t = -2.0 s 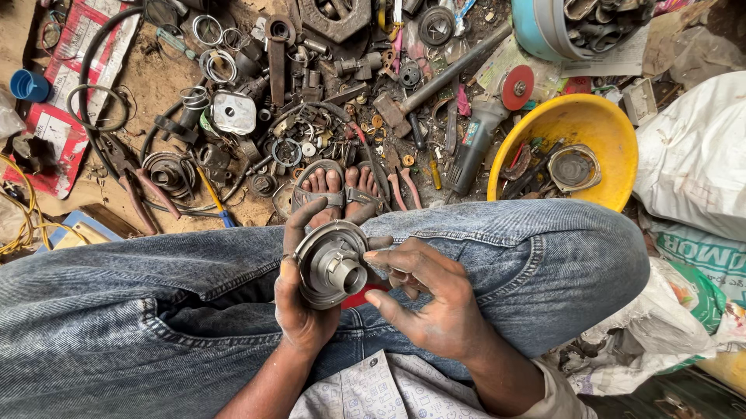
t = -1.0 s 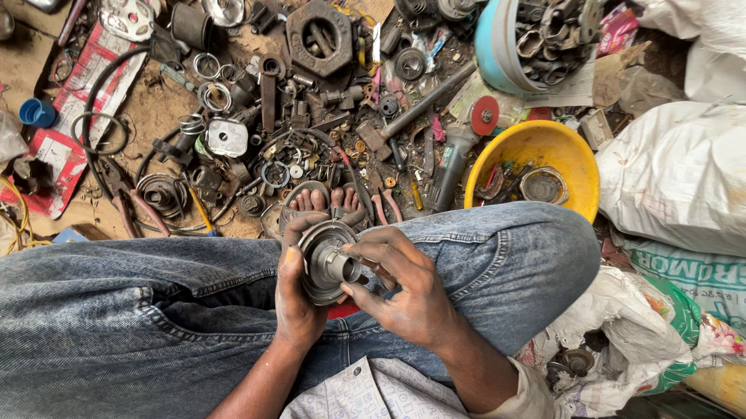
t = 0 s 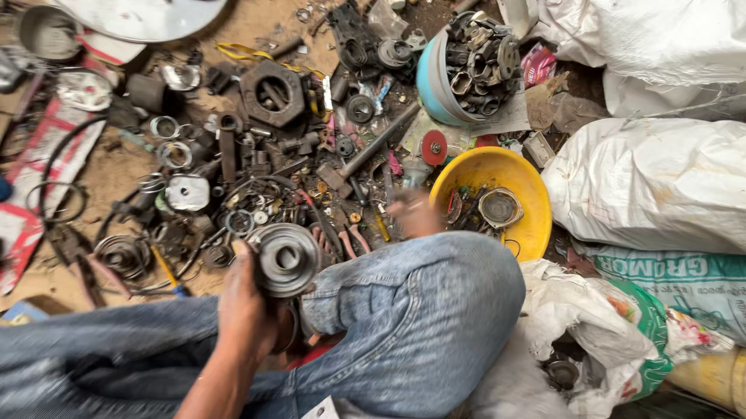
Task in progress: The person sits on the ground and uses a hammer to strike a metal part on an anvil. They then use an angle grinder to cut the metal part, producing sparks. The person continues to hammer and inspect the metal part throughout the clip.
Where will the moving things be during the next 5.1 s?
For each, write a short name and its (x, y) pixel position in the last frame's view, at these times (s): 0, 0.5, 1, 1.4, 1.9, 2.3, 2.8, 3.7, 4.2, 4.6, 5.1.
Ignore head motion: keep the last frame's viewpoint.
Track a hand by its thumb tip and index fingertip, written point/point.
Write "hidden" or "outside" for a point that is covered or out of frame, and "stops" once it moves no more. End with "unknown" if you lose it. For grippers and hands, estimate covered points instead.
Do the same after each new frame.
round metal part with hub and coil spring: (284, 258) (247, 111) (239, 119) (244, 113) (250, 119) (246, 117) (239, 115) (233, 101) (235, 106) (236, 105) (242, 111)
heavy hammer with metal handle: (367, 151) (367, 151) (345, 125) (314, 145) (289, 118) (283, 110) (278, 101) (270, 92) (275, 84) (280, 97) (286, 86)
left hand: (243, 240)/(280, 234) (216, 92)/(247, 92) (213, 103)/(213, 102) (276, 133)/(210, 91) (275, 143)/(225, 95) (274, 132)/(220, 98) (264, 134)/(214, 99) (256, 134)/(207, 78) (263, 138)/(214, 85) (259, 134)/(213, 79) (267, 145)/(219, 91)
right hand: (390, 186)/(391, 177) (369, 178)/(362, 159) (353, 132)/(341, 127) (342, 158)/(347, 157) (309, 142)/(319, 143) (305, 136)/(313, 133) (299, 126)/(306, 125) (296, 126)/(303, 118) (301, 122)/(309, 115) (304, 130)/(313, 121) (309, 128)/(320, 118)

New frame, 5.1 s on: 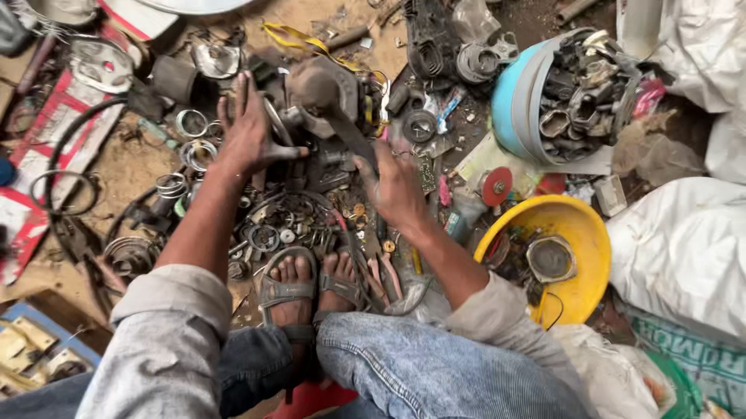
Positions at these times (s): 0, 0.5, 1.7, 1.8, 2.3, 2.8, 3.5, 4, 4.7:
round metal part with hub and coil spring: (281, 121) (278, 129) (270, 128) (270, 123) (269, 110) (278, 120) (276, 116) (270, 119) (278, 120)
heavy hammer with metal handle: (344, 126) (348, 137) (355, 153) (358, 161) (349, 156) (339, 153) (335, 144) (325, 154) (340, 136)
left hand: (305, 166)/(256, 93) (300, 162)/(250, 93) (301, 169)/(260, 99) (300, 160)/(255, 93) (295, 150)/(239, 76) (300, 155)/(274, 95) (300, 154)/(266, 89) (293, 135)/(265, 86) (303, 157)/(266, 91)
right hand: (362, 172)/(375, 157) (362, 170)/(370, 161) (364, 183)/(373, 189) (366, 184)/(375, 189) (358, 182)/(367, 187) (350, 179)/(361, 178) (339, 170)/(353, 161) (335, 172)/(348, 163) (351, 167)/(362, 170)

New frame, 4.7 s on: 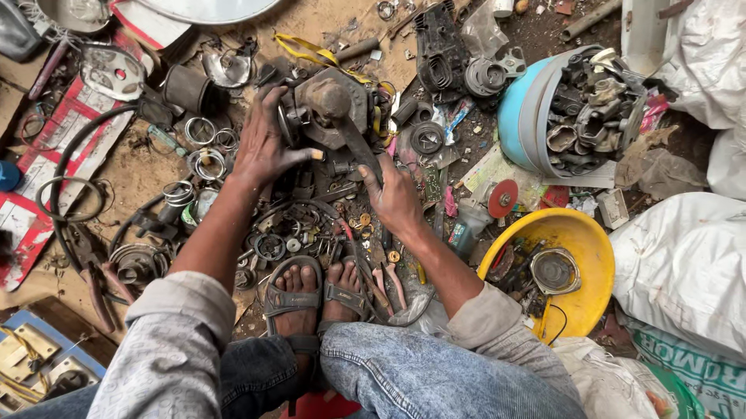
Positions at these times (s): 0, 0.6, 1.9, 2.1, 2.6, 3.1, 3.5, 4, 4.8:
round metal part with hub and coil spring: (290, 120) (293, 120) (298, 129) (300, 130) (305, 134) (303, 139) (299, 133) (292, 136) (326, 127)
heavy hammer with metal handle: (352, 137) (347, 141) (366, 161) (368, 166) (349, 149) (343, 155) (344, 156) (364, 150) (433, 180)
left hand: (315, 157)/(280, 92) (312, 159)/(283, 91) (307, 150)/(278, 95) (312, 154)/(270, 84) (309, 166)/(282, 91) (317, 164)/(287, 108) (311, 162)/(285, 104) (310, 161)/(272, 108) unknown
right hand: (363, 169)/(373, 171) (360, 171)/(370, 168) (374, 188)/(380, 191) (375, 193)/(381, 196) (360, 177)/(371, 178) (354, 180)/(362, 169) (353, 181)/(362, 170) (372, 185)/(380, 186) (442, 243)/(444, 235)

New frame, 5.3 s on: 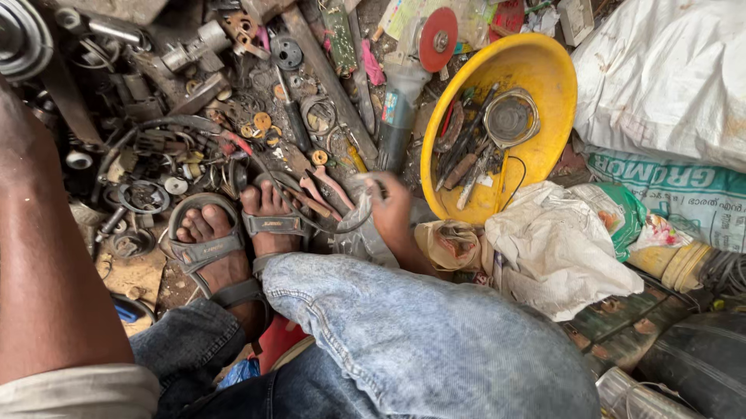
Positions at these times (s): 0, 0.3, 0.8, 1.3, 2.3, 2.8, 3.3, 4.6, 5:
round metal part with hub and coil spring: (15, 38) outside outside outside outside outside outside (204, 164) (129, 179)
small broken metal fragment: (379, 190) (404, 213) (365, 192) (330, 182) (267, 83) outside outside hidden hidden
right hand: (366, 182)/(362, 174) (397, 201)/(396, 189) (362, 192)/(364, 184) (319, 175)/(318, 166) (273, 77)/(256, 75) outside outside (223, 177)/(205, 99) (307, 163)/(317, 143)

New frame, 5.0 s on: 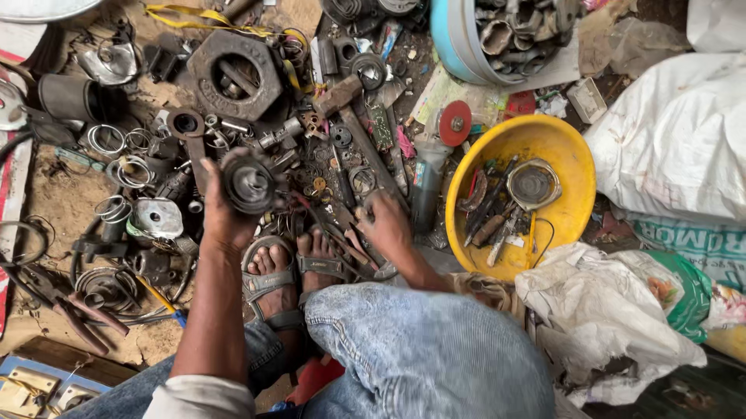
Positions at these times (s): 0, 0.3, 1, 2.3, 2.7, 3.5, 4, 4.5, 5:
round metal part with hub and coil spring: (248, 185) (263, 198) (241, 252) (251, 220) (255, 193) (278, 255) (290, 237) (288, 243) (269, 216)
pliers with pink handles: (353, 241) (361, 232) (349, 230) (390, 89) (411, 36) (367, 222) (366, 222) (368, 237) (428, 45)
left hand: (200, 157)/(248, 148) (210, 154)/(249, 141) (258, 187)/(251, 140) (212, 168)/(264, 140) (219, 151)/(264, 133) (265, 185)/(295, 152) (284, 173)/(302, 169) (294, 188)/(318, 184) (252, 169)/(283, 146)
right hand: (359, 207)/(370, 190) (362, 233)/(367, 211) (351, 243)/(333, 212) (382, 102)/(383, 111) (405, 61)/(403, 55) (403, 206)/(377, 188) (402, 191)/(404, 185) (385, 218)/(377, 212) (409, 61)/(428, 79)

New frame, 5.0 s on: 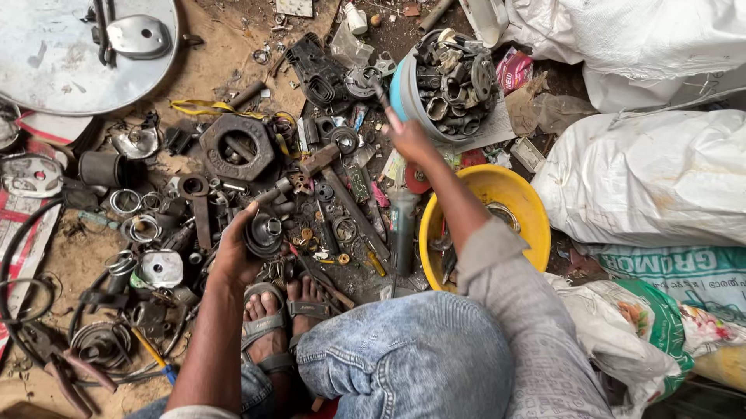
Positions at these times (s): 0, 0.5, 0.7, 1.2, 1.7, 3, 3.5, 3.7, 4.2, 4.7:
round metal part with hub and coil spring: (265, 232) (258, 224) (256, 220) (274, 222) (263, 195) (241, 160) stops
angle grinder with red disc: (404, 216) (404, 216) (404, 216) (404, 216) (404, 216) (365, 173) (385, 170) (383, 169) (352, 178) (337, 188)
pliers with pink handles: (389, 112) (389, 106) (363, 176) (339, 251) (333, 238) stops
left hand: (251, 206)/(278, 192) (233, 197)/(268, 181) (224, 197)/(272, 177) (235, 195)/(282, 190) (240, 183)/(252, 185) (384, 268)/(357, 219) (369, 267)/(359, 225) (374, 267)/(365, 226) (250, 204)/(210, 138) (265, 191)/(224, 140)
right hand: (381, 130)/(398, 143) (385, 123)/(392, 104) (371, 189)/(364, 172) (342, 271)/(341, 248) (382, 236)/(413, 214) (356, 208)/(368, 173) (381, 195)/(371, 183) (376, 193)/(371, 182) (348, 209)/(355, 182) (336, 219)/(346, 187)

